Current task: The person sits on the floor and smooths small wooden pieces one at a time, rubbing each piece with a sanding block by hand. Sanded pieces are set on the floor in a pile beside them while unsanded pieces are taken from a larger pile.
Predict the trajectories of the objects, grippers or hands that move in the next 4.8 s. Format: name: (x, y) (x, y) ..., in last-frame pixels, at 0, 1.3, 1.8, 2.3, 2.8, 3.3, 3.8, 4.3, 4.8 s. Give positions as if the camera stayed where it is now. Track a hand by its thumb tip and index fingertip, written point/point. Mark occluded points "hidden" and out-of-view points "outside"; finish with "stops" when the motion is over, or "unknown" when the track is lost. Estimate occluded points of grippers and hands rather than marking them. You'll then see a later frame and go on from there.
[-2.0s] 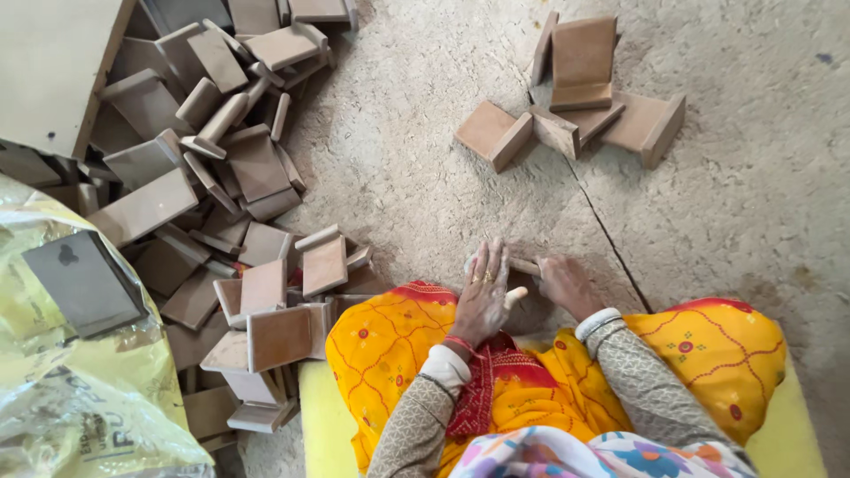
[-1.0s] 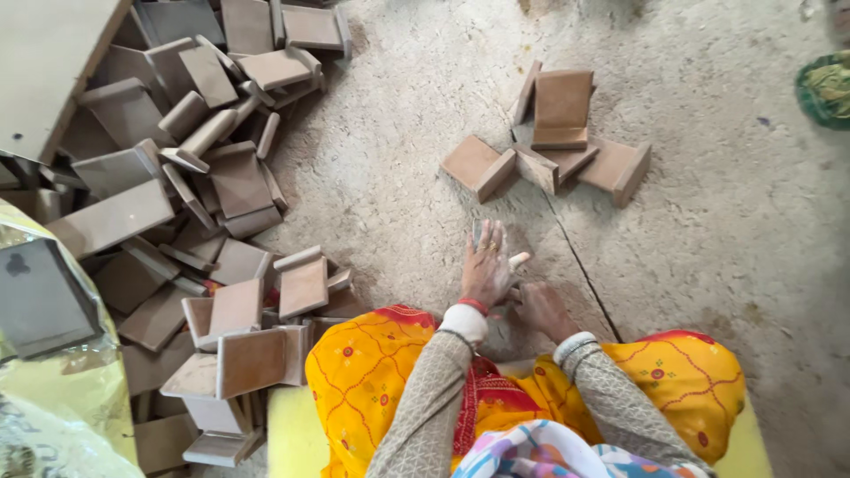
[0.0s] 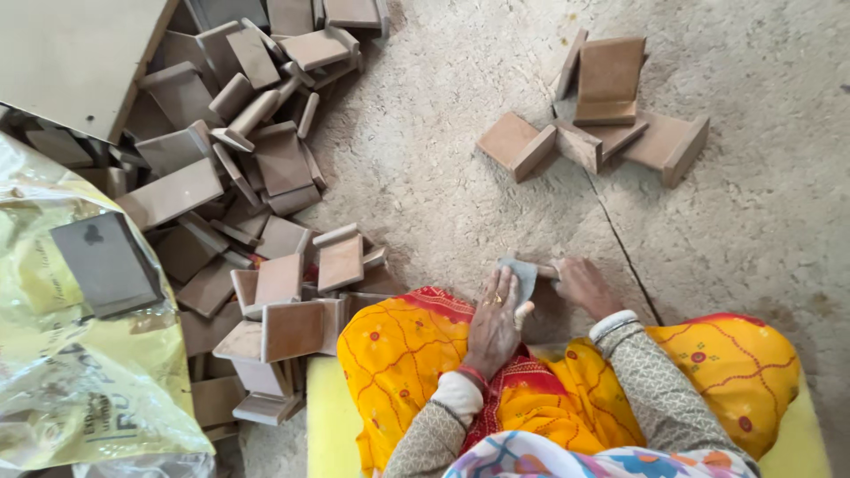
grey sanding block: (515, 280) (507, 267) (500, 281) (505, 269) (513, 242) (509, 243) (550, 256) (528, 262) (515, 262)
small brown wooden stand: (539, 281) (537, 282) (534, 280) (536, 281) (537, 279) (532, 276) (520, 267) (542, 284) (536, 278)
left hand: (528, 307)/(511, 277) (529, 291)/(504, 260) (523, 307)/(498, 275) (527, 295)/(504, 260) (531, 268)/(512, 234) (530, 265)/(507, 234) (562, 288)/(557, 251) (542, 291)/(528, 257) (521, 287)/(510, 255)
right hand: (556, 277)/(552, 267) (546, 276)/(546, 260) (548, 279)/(551, 267) (549, 277)/(546, 266) (550, 274)/(543, 266) (543, 273)/(542, 261) (545, 277)/(545, 263) (537, 272)/(543, 258) (543, 270)/(546, 258)

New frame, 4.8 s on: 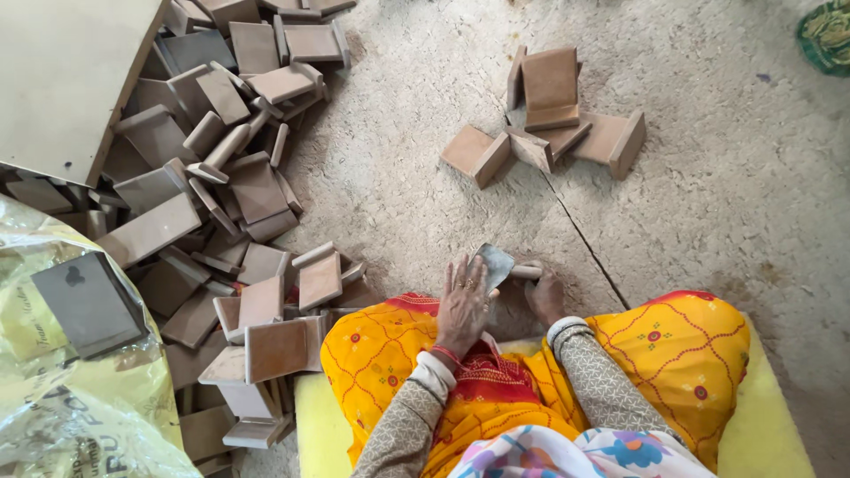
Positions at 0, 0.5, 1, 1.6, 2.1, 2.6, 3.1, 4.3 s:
grey sanding block: (491, 266) (522, 267) (538, 271) (520, 279) (459, 242) (497, 245) (556, 274) (479, 262)
small brown wooden stand: (514, 280) (506, 275) (500, 275) (501, 265) (503, 273) (521, 274) (509, 276) (511, 276)
left hand: (499, 290)/(486, 260) (526, 292)/(523, 260) (547, 298)/(534, 265) (521, 297)/(509, 271) (459, 271)/(455, 251) (512, 268)/(500, 241) (549, 297)/(550, 270) (505, 277)/(506, 249)

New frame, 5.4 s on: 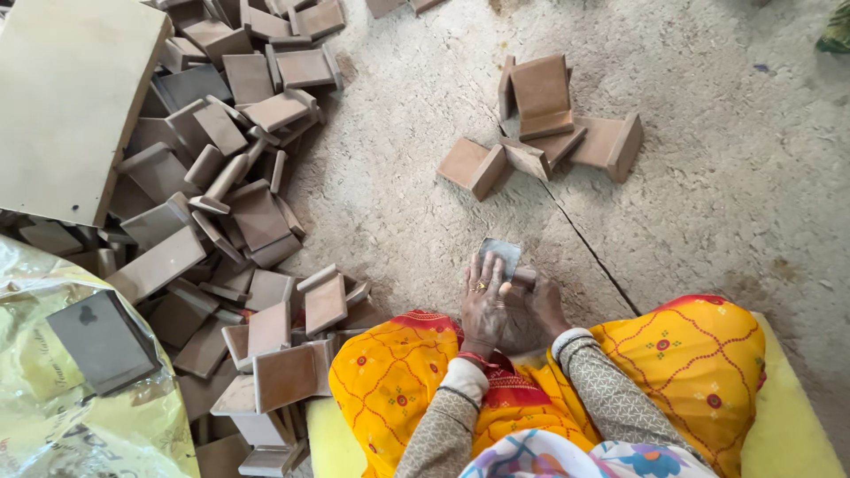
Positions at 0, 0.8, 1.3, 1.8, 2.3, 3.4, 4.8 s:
grey sanding block: (498, 260) (530, 271) (517, 266) (490, 274) (486, 265) (534, 260) (541, 277)
small brown wooden stand: (518, 287) (503, 285) (509, 286) (518, 287) (514, 287) (506, 271) (504, 284)
left hand: (508, 283)/(502, 257) (539, 291)/(536, 263) (525, 294)/(527, 259) (512, 288)/(510, 261) (501, 288)/(496, 261) (531, 284)/(529, 256) (542, 291)/(545, 261)
right hand: (518, 278)/(514, 265) (520, 270)/(515, 265) (512, 276)/(516, 268) (514, 276)/(509, 266) (512, 278)/(513, 267) (514, 266)/(518, 257) (534, 269)/(522, 267)

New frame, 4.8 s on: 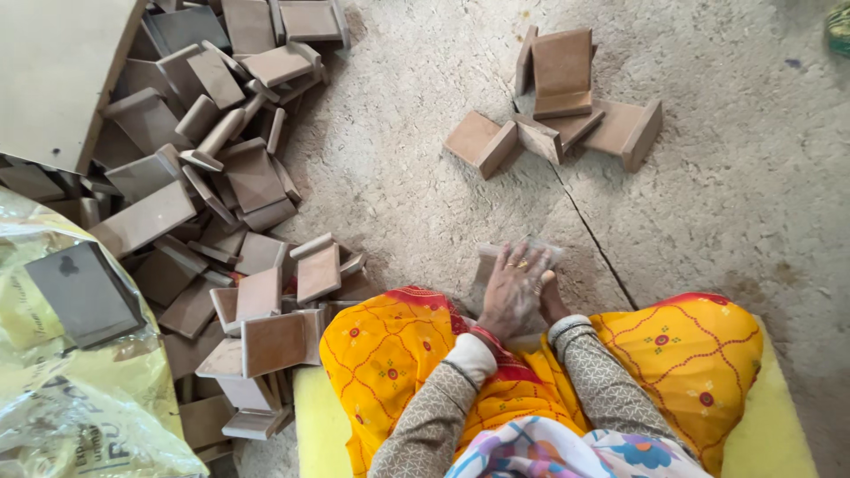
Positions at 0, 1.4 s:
grey sanding block: (539, 262) (474, 255)
left hand: (538, 276)/(545, 246) (500, 260)/(500, 237)
right hand: (532, 253)/(520, 250) (509, 263)/(515, 252)

